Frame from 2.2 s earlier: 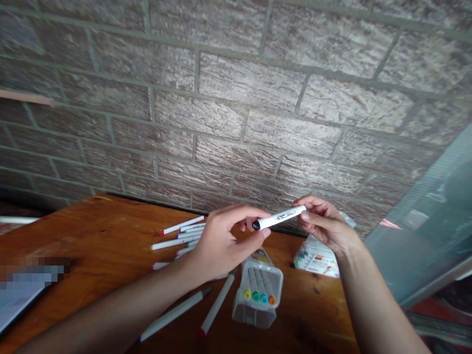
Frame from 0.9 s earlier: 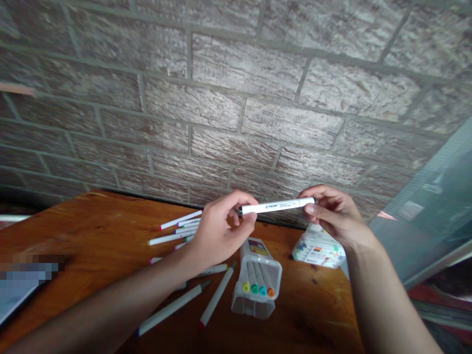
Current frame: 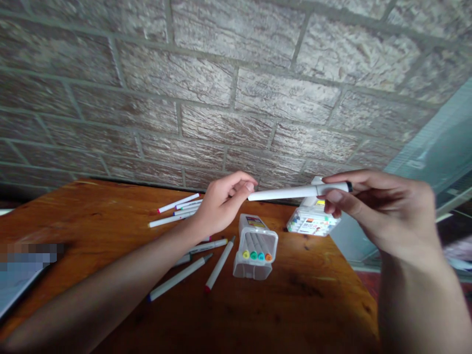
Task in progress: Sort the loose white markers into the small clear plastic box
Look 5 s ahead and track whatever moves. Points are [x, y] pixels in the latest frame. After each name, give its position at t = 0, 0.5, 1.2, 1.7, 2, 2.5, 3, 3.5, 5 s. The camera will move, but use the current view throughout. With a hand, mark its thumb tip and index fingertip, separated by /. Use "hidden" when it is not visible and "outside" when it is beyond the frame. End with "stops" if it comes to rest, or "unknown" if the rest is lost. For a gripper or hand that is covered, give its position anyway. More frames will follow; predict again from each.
white marker with black ends: [296, 193] [281, 253] [251, 251] [250, 246] stops
left hand: [254, 185]/[256, 189] [256, 198]/[256, 205] [257, 209]/[260, 215] [256, 210]/[260, 217] [256, 212]/[259, 218] [253, 208]/[256, 214] [229, 201]/[221, 213] [222, 218]/[212, 229] [220, 221]/[214, 231]
right hand: [324, 193]/[323, 183] [300, 269]/[297, 259] [251, 263]/[246, 253] [248, 251]/[249, 247] [247, 250]/[251, 249] [278, 227]/[278, 241] [268, 206]/[269, 202] [264, 213]/[264, 210] [262, 213]/[262, 211]

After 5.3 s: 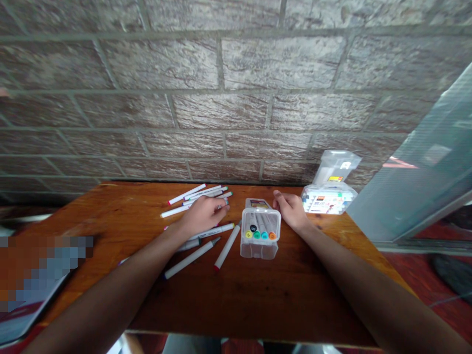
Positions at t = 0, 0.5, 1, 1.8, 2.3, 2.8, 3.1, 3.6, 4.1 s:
left hand: [226, 207]/[221, 217] [221, 206]/[218, 213] [215, 202]/[217, 204] [209, 200]/[212, 202] [208, 201]/[213, 203] [210, 204]/[214, 207] [208, 200]/[213, 205] [203, 198]/[207, 200] [203, 200]/[208, 201]
right hand: [270, 195]/[270, 196] [274, 188]/[275, 209] stops

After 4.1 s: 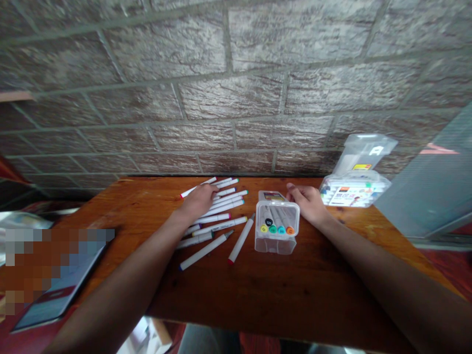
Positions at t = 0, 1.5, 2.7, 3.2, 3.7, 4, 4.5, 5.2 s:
white marker with blue ends: [219, 195] [268, 186] [278, 184] [274, 192] [273, 193] [275, 194] [273, 196] [274, 199]
left hand: [214, 193]/[220, 194] [251, 193]/[252, 182] [258, 180]/[256, 181] [252, 189]/[252, 189] [245, 193]/[252, 187] [252, 195]/[253, 192] stops
right hand: [285, 182]/[288, 204] [297, 182]/[298, 177] [304, 184]/[301, 179] [296, 191]/[295, 185] [306, 189]/[298, 185] [295, 198]/[297, 190] [298, 194]/[297, 189] [295, 196]/[297, 193]

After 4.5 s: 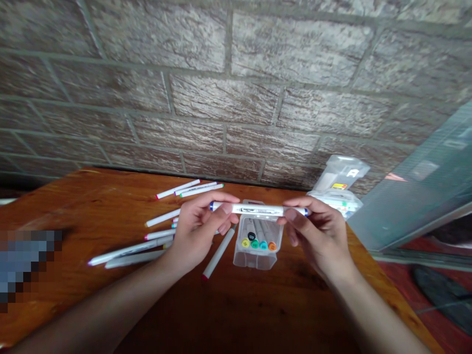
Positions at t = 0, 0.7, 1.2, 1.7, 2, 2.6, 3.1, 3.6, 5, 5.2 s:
left hand: [234, 204]/[238, 202] [236, 205]/[239, 205] [237, 204]/[239, 203] [239, 208]/[240, 200] [232, 201]/[238, 197] [223, 194]/[233, 192] [219, 191]/[232, 190] [218, 191]/[231, 190] [242, 209]/[238, 204] [240, 207]/[237, 203]
right hand: [285, 210]/[284, 204] [281, 212]/[284, 209] [283, 211]/[283, 207] [281, 213]/[284, 203] [285, 206]/[282, 200] [294, 199]/[287, 199] [297, 197]/[285, 195] [299, 196]/[285, 195] [276, 214]/[287, 208] [278, 212]/[286, 208]

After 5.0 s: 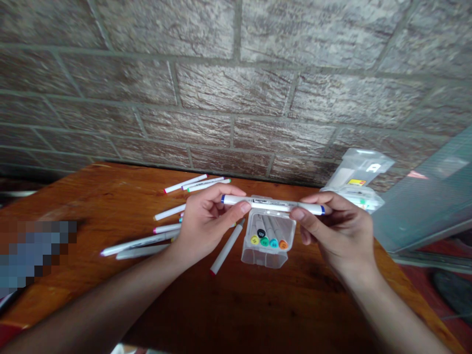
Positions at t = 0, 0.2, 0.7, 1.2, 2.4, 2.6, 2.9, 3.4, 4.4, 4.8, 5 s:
left hand: [252, 205]/[248, 199] [250, 202]/[247, 198] [252, 204]/[247, 197] [247, 200]/[245, 196] [231, 188]/[244, 187] [229, 189]/[243, 187] [228, 188]/[243, 185] [230, 189]/[244, 187] [251, 204]/[249, 201] [246, 199]/[247, 195] [254, 204]/[248, 199]
right hand: [289, 211]/[301, 205] [291, 208]/[300, 204] [292, 208]/[300, 204] [298, 205]/[298, 205] [314, 194]/[299, 191] [315, 194]/[300, 190] [316, 194]/[299, 189] [316, 192]/[300, 191] [293, 209]/[300, 203] [297, 205]/[295, 199] [293, 209]/[295, 203]

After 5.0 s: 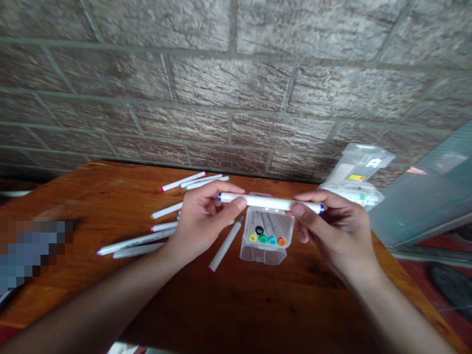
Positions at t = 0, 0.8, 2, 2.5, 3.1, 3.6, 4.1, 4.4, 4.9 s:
left hand: [251, 200]/[246, 196] [247, 200]/[246, 197] [249, 201]/[246, 198] [242, 197]/[244, 193] [250, 203]/[246, 197] [247, 200]/[245, 197] [252, 204]/[246, 199] [248, 201]/[246, 197] [240, 193]/[245, 191]
right hand: [291, 205]/[294, 199] [295, 203]/[294, 199] [291, 204]/[293, 199] [296, 202]/[294, 197] [291, 208]/[294, 198] [296, 203]/[294, 199] [292, 207]/[295, 200] [295, 203]/[294, 200] [301, 197]/[294, 193]

